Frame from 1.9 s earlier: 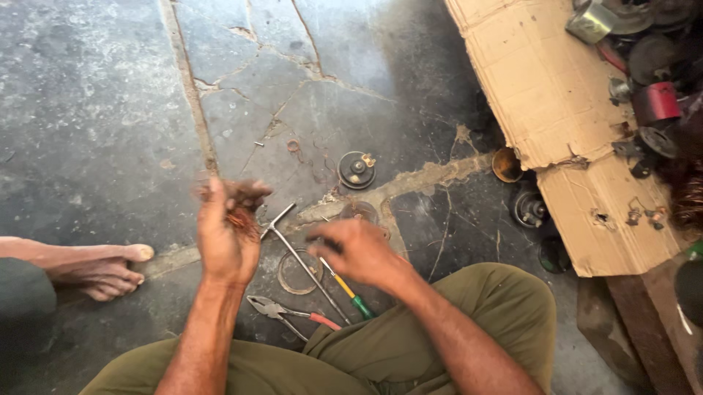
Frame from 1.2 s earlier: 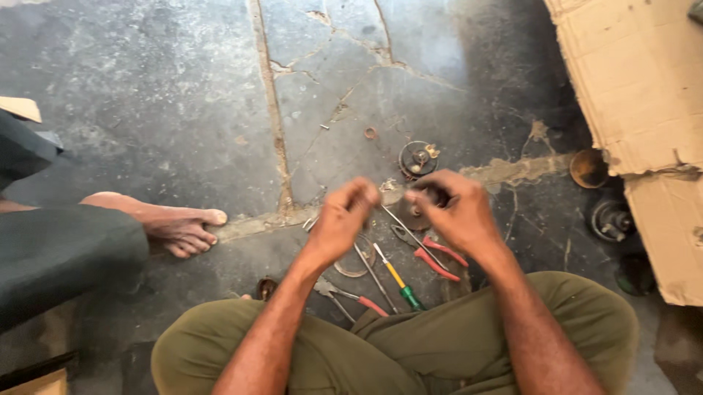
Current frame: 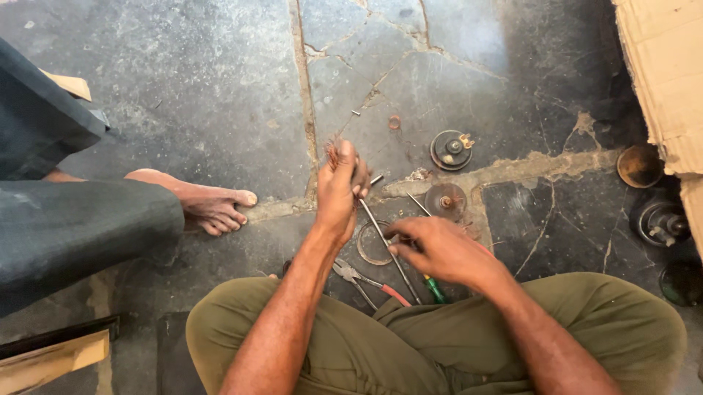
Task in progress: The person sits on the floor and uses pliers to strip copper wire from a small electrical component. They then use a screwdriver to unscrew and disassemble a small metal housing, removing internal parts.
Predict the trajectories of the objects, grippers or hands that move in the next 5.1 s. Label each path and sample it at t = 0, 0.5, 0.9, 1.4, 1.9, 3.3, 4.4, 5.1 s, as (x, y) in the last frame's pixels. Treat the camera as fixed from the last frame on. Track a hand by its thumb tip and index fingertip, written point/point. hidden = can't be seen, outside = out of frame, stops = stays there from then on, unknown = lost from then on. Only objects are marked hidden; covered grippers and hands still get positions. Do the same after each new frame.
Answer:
bundle of copper wire: (338, 159) (317, 158) (299, 156) (331, 160) (358, 162) (386, 189) (412, 205) (418, 195)
left hand: (344, 146)/(349, 171) (427, 214)/(424, 216) (294, 137)/(313, 159) (409, 173)/(410, 176) (375, 159)/(365, 168) (412, 192)/(399, 202) (411, 221)/(405, 189) (420, 216)/(393, 134)
right hand: (389, 250)/(388, 236) (459, 179)/(461, 170) (412, 242)/(408, 231) (443, 188)/(446, 177) (428, 208)/(432, 201) (469, 167)/(470, 163) (401, 225)/(405, 171) (417, 206)/(421, 178)

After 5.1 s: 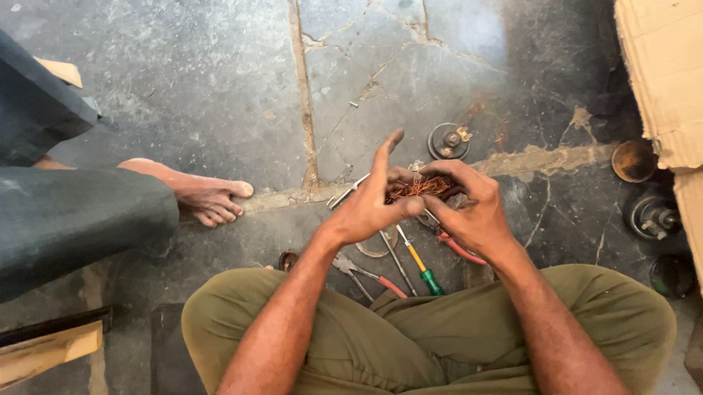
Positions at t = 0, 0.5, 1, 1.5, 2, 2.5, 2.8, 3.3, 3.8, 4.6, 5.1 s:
bundle of copper wire: (423, 188) (453, 178) (571, 109) (676, 92) (440, 196) (375, 174) (365, 173) (385, 184) (406, 195) (405, 172) (364, 161)
left hand: (425, 208)/(399, 125) (394, 178)/(408, 160) (392, 166)/(404, 153) (410, 186)/(398, 145) (424, 212)/(429, 157) (385, 168)/(392, 170) (360, 151)/(373, 169) (414, 169)/(423, 187) (423, 182)/(432, 185) (418, 174)/(420, 184) (387, 161)/(377, 177)
right hand: (421, 199)/(427, 170) (462, 184)/(466, 163) (570, 124)/(588, 119) (669, 114)/(670, 112) (424, 206)/(425, 187) (391, 232)/(420, 160) (390, 220)/(396, 174) (425, 197)/(425, 187) (420, 219)/(419, 207) (439, 184)/(442, 173) (412, 218)/(413, 202)

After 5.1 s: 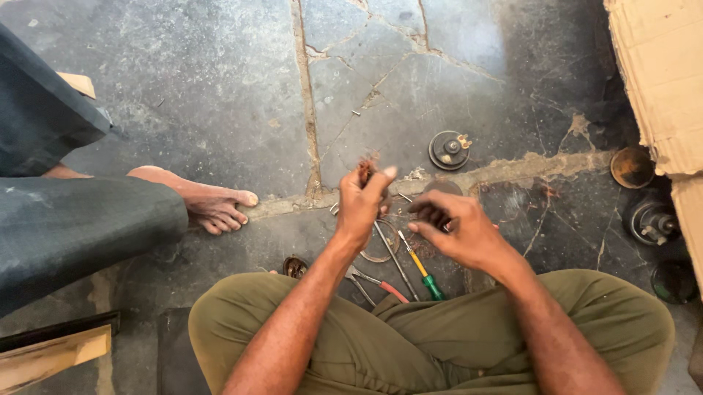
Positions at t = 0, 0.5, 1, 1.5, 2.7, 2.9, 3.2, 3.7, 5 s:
bundle of copper wire: (367, 172) (394, 178) (395, 185) (377, 183) (337, 172) (362, 183) (400, 212) (389, 200) hidden
red-handled cutting pliers with dark jaws: (453, 238) (453, 238) (453, 238) (441, 238) (422, 217) (419, 216) (428, 230) (428, 245) (441, 264)
thin straight metal rod: (442, 228) (442, 228) (442, 228) (416, 229) (415, 212) (407, 229) (420, 236) (418, 258) (452, 272)
left hand: (389, 171)/(379, 187) (397, 194)/(400, 184) (415, 189)/(413, 188) (385, 186)/(388, 173) (345, 160)/(353, 142) (367, 170)/(374, 154) (395, 220)/(393, 202) (383, 201)/(378, 195) (413, 219)/(401, 221)
right hand: (414, 228)/(415, 212) (444, 208)/(441, 205) (460, 204)/(468, 183) (451, 244)/(475, 212) (395, 234)/(417, 218) (397, 242)/(413, 222) (410, 242)/(423, 234) (422, 259)/(433, 249) (441, 231)/(449, 217)

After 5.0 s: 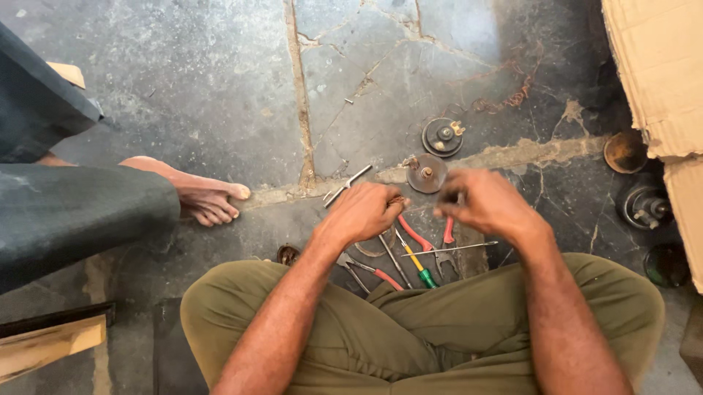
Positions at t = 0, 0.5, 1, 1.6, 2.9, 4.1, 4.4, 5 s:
bundle of copper wire: hidden (396, 190) (376, 170) (350, 169) (369, 164) (364, 160) (401, 178) (352, 163)
left hand: (408, 202)/(396, 205) (420, 192)/(410, 206) (393, 170)/(377, 161) (354, 138)/(363, 146) (372, 148)/(384, 147) (390, 153)/(377, 159) (426, 184)/(414, 183) (353, 132)/(360, 156)
right hand: (435, 214)/(443, 201) (438, 170)/(433, 170) (404, 232)/(393, 217) (395, 220)/(394, 209) (399, 211)/(394, 192) (396, 206)/(403, 193) (414, 196)/(413, 183) (390, 221)/(385, 206)

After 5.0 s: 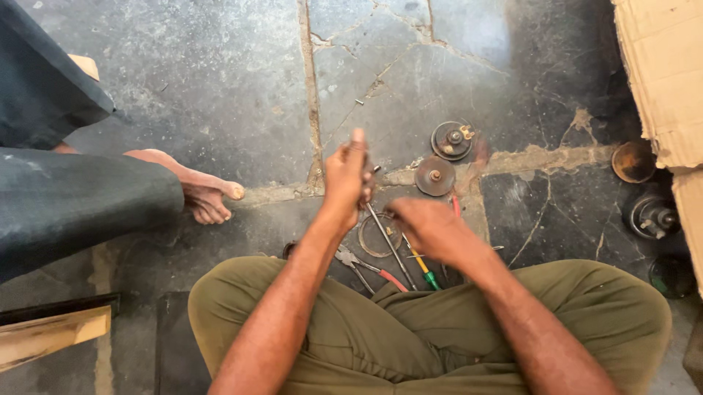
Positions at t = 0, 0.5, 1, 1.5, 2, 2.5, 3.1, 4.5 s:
bundle of copper wire: (357, 165) (405, 188) (363, 159) (377, 176) (396, 187) (368, 162) (362, 193) (397, 182)
left hand: (358, 134)/(365, 158) (431, 197)/(417, 188) (389, 151)/(375, 147) (375, 146)/(381, 154) (427, 193)/(412, 195) (397, 155)/(377, 142) (364, 140)/(357, 156) (427, 195)/(415, 195)
right hand: (393, 223)/(388, 208) (422, 194)/(434, 167) (393, 218)/(390, 200) (403, 210)/(404, 193) (426, 186)/(426, 172) (410, 191)/(411, 180) (380, 235)/(385, 227) (450, 160)/(450, 153)

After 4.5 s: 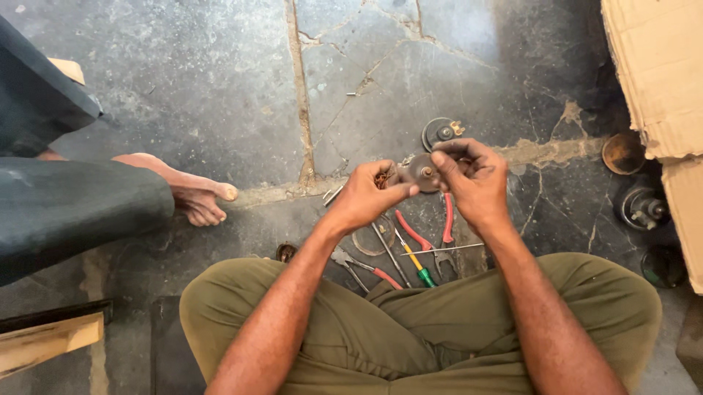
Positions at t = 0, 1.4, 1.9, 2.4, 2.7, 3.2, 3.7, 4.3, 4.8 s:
bundle of copper wire: (384, 178) hidden (396, 176) (325, 133) (384, 156) (341, 128) (395, 181) (426, 201) (464, 228)
left hand: (414, 191)/(403, 191) (403, 198)/(414, 159) (403, 197)/(393, 183) (342, 132)/(353, 134) (390, 172)/(397, 160) (354, 150)/(361, 146) (397, 208)/(404, 205) (403, 216)/(398, 199) (430, 243)/(434, 234)
right hand: (437, 155)/(437, 148) (407, 188)/(405, 180) (425, 181)/(422, 178) (526, 126)/(519, 130) (600, 111)/(584, 117) (660, 186)/(664, 178) (400, 231)/(405, 198) (413, 253)/(413, 243) (475, 203)/(469, 197)

